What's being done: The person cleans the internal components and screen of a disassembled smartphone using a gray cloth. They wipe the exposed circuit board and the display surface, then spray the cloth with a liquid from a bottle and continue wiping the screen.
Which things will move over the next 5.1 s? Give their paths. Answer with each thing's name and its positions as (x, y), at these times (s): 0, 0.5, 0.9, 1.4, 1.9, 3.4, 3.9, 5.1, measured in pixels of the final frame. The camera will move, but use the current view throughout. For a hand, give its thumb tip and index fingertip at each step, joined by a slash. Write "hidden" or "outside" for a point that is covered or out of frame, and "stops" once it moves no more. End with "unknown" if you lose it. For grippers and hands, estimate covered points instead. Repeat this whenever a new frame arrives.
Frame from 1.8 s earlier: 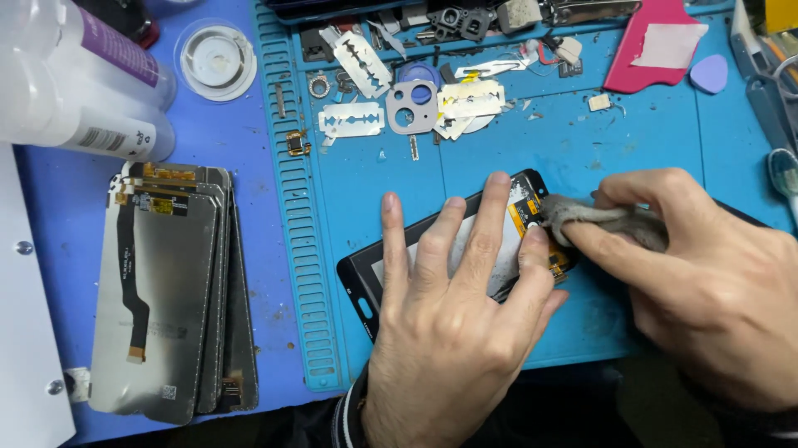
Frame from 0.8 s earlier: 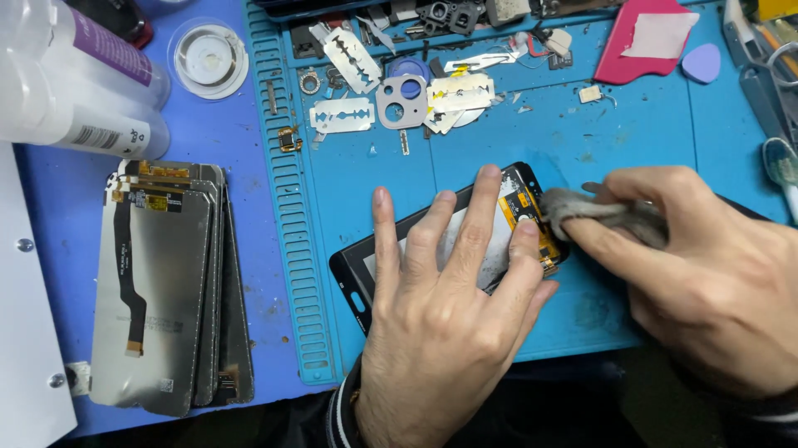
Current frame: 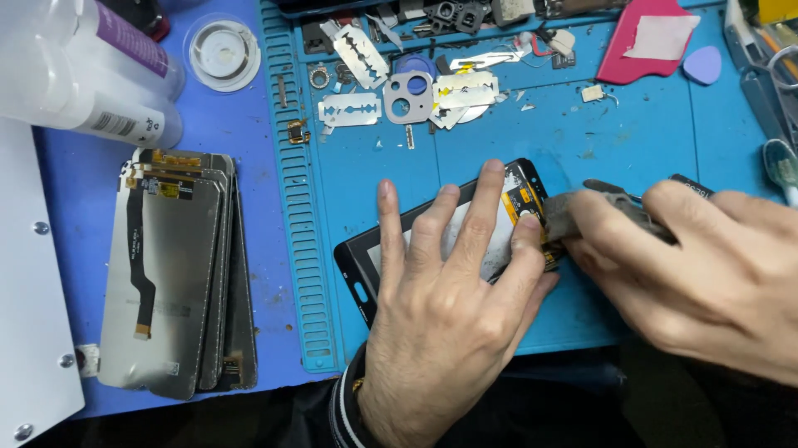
gray cloth: (586, 214) (585, 218) (569, 199) (567, 195) (563, 193) (605, 228) (608, 233) (583, 223)
left hand: (556, 268)/(529, 224) (559, 270)/(530, 227) (555, 277)/(525, 235) (561, 278)/(527, 234) (561, 280)/(529, 241) (568, 279)/(535, 234) (570, 278)/(534, 235) (561, 276)/(533, 230)
right hand: (578, 246)/(601, 229) (611, 252)/(588, 227) (589, 225)/(569, 199) (591, 217)/(575, 201) (569, 209)/(579, 204) (645, 284)/(582, 224) (677, 289)/(582, 227) (604, 266)/(567, 220)

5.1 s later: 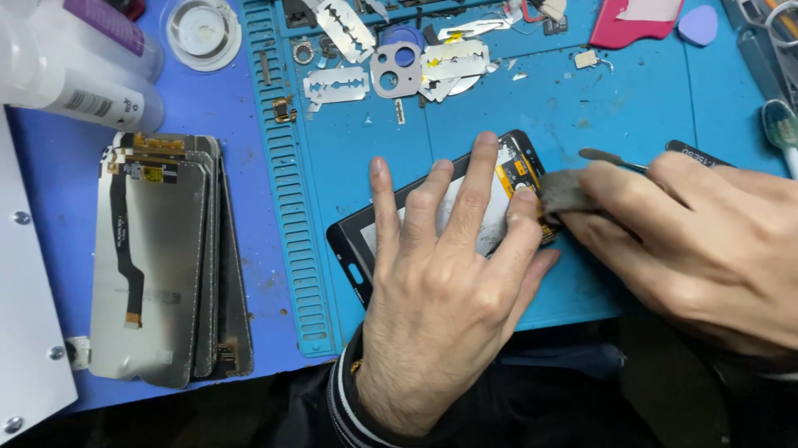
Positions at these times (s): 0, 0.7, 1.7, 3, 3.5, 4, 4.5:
gray cloth: (576, 193) (560, 172) (586, 197) (619, 225) (599, 209) (593, 208) (590, 211)
left hand: (555, 247)/(526, 201) (556, 251)/(522, 209) (562, 248)/(533, 199) (564, 247)/(526, 206) (565, 231)/(520, 205) (563, 246)/(522, 203) (560, 251)/(523, 202)
right hand: (598, 235)/(561, 191) (573, 208)/(566, 181) (606, 229)/(589, 202) (634, 249)/(604, 216) (649, 266)/(596, 205) (616, 262)/(582, 195) (617, 261)/(577, 201)

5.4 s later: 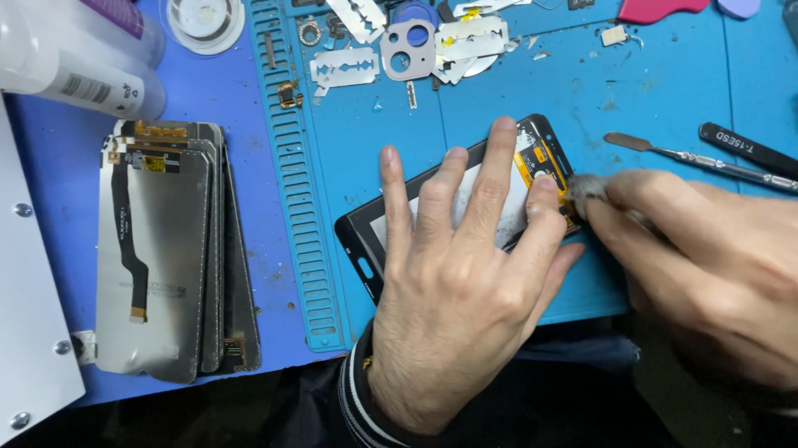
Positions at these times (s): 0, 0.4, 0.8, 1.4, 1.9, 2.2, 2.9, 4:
black-framed phone display panel: (460, 209) (461, 205) (458, 207) (463, 209) (465, 208) (472, 207) (481, 225) (472, 230)
gray cloth: (605, 197) (621, 213) (604, 193) (608, 208) (604, 196) (615, 214) (756, 215) (737, 192)
left hand: (579, 240)/(543, 190) (581, 240)/(545, 186) (579, 241)/(543, 188) (581, 244)/(550, 191) (586, 243)/(551, 189) (588, 242)/(555, 188) (567, 254)/(572, 174) (490, 292)/(397, 198)
right hand: (637, 259)/(583, 191) (640, 231)/(600, 210) (626, 242)/(581, 186) (648, 264)/(582, 207) (641, 244)/(582, 195) (653, 270)/(598, 218) (712, 226)/(724, 216) (710, 207)/(716, 196)

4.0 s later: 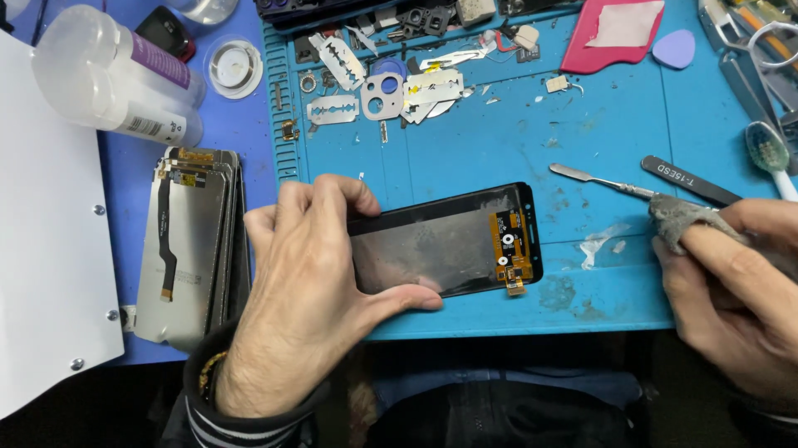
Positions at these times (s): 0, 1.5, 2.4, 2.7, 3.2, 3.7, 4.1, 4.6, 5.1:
black-framed phone display panel: (430, 245) (433, 206) (425, 204) (430, 206) (427, 206) (431, 211) (432, 216) (441, 215) (418, 202)
gray cloth: (692, 227) (614, 302) (606, 288) (604, 296) (605, 288) (596, 289) (581, 247) (573, 221) (569, 284)
left hand: (445, 303)/(366, 214) (444, 206)/(417, 148) (444, 207)/(404, 152) (450, 209)/(414, 159) (449, 204)/(407, 160) (456, 209)/(414, 166) (454, 216)/(417, 166) (463, 212)/(414, 169) (436, 192)/(396, 160)
right hand: (669, 241)/(673, 230) (602, 281)/(599, 294) (587, 266)/(589, 272) (565, 283)/(580, 290) (569, 268)/(592, 285) (552, 283)/(571, 290) (544, 230)/(564, 240) (533, 198)/(549, 219) (530, 262)/(547, 263)

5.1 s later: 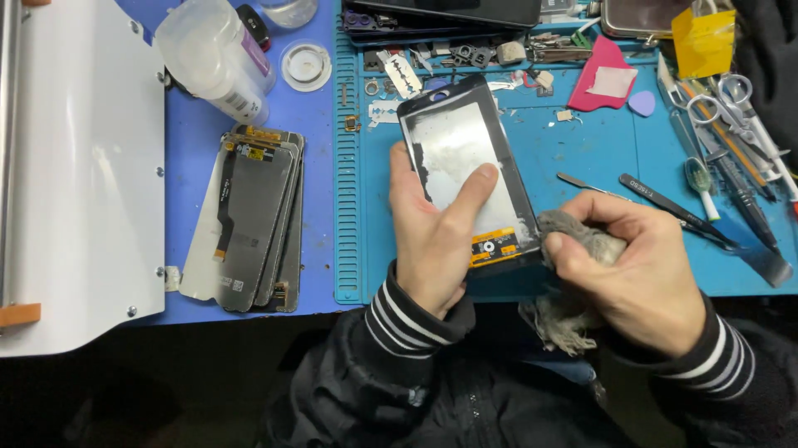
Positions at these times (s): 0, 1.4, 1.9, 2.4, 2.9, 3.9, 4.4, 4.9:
black-framed phone display panel: (469, 174) (513, 211) (543, 242) (496, 190) (474, 174) (477, 183) (492, 190) (460, 171)
gray cloth: (577, 255) (594, 218) (618, 164) (591, 222) (586, 244) (582, 217) (581, 185) (578, 237)
left hand: (489, 163)/(451, 141) (541, 210)/(502, 158) (577, 239)/(537, 183) (525, 186)/(484, 149) (498, 166)/(456, 138) (502, 172)/(458, 139) (516, 181)/(467, 140) (480, 157)/(437, 123)
right hand: (546, 237)/(557, 240) (560, 212)/(571, 220) (585, 150)/(597, 165) (559, 216)/(568, 225) (556, 241)/(562, 245) (546, 215)/(560, 217) (548, 183)/(560, 192) (543, 236)/(556, 243)

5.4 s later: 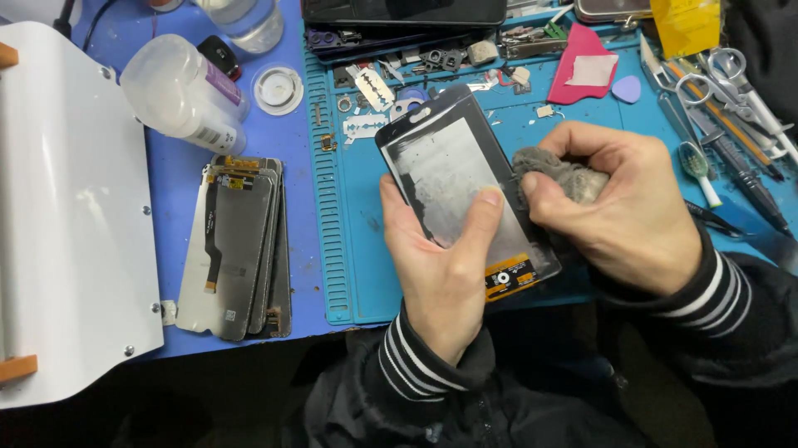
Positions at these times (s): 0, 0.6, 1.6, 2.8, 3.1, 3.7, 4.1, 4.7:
black-framed phone display panel: (468, 199) (475, 199) (445, 180) (521, 239) (544, 295) (448, 269) (445, 227) (444, 219)
gray cloth: (561, 178) (561, 173) (583, 244) (611, 187) (616, 164) (608, 244) (604, 248) (532, 204)
left hand: (491, 189)/(444, 152) (496, 192)/(434, 150) (467, 170)/(418, 137) (551, 237)/(506, 185) (576, 294)/(528, 229) (470, 283)/(442, 184) (487, 292)/(444, 182) (494, 248)/(448, 183)
right hand: (526, 181)/(537, 185) (528, 174)/(540, 178) (548, 232)/(562, 243) (578, 181)/(588, 188) (596, 150)/(604, 154) (602, 240)/(596, 215) (587, 256)/(571, 230) (538, 201)/(513, 190)

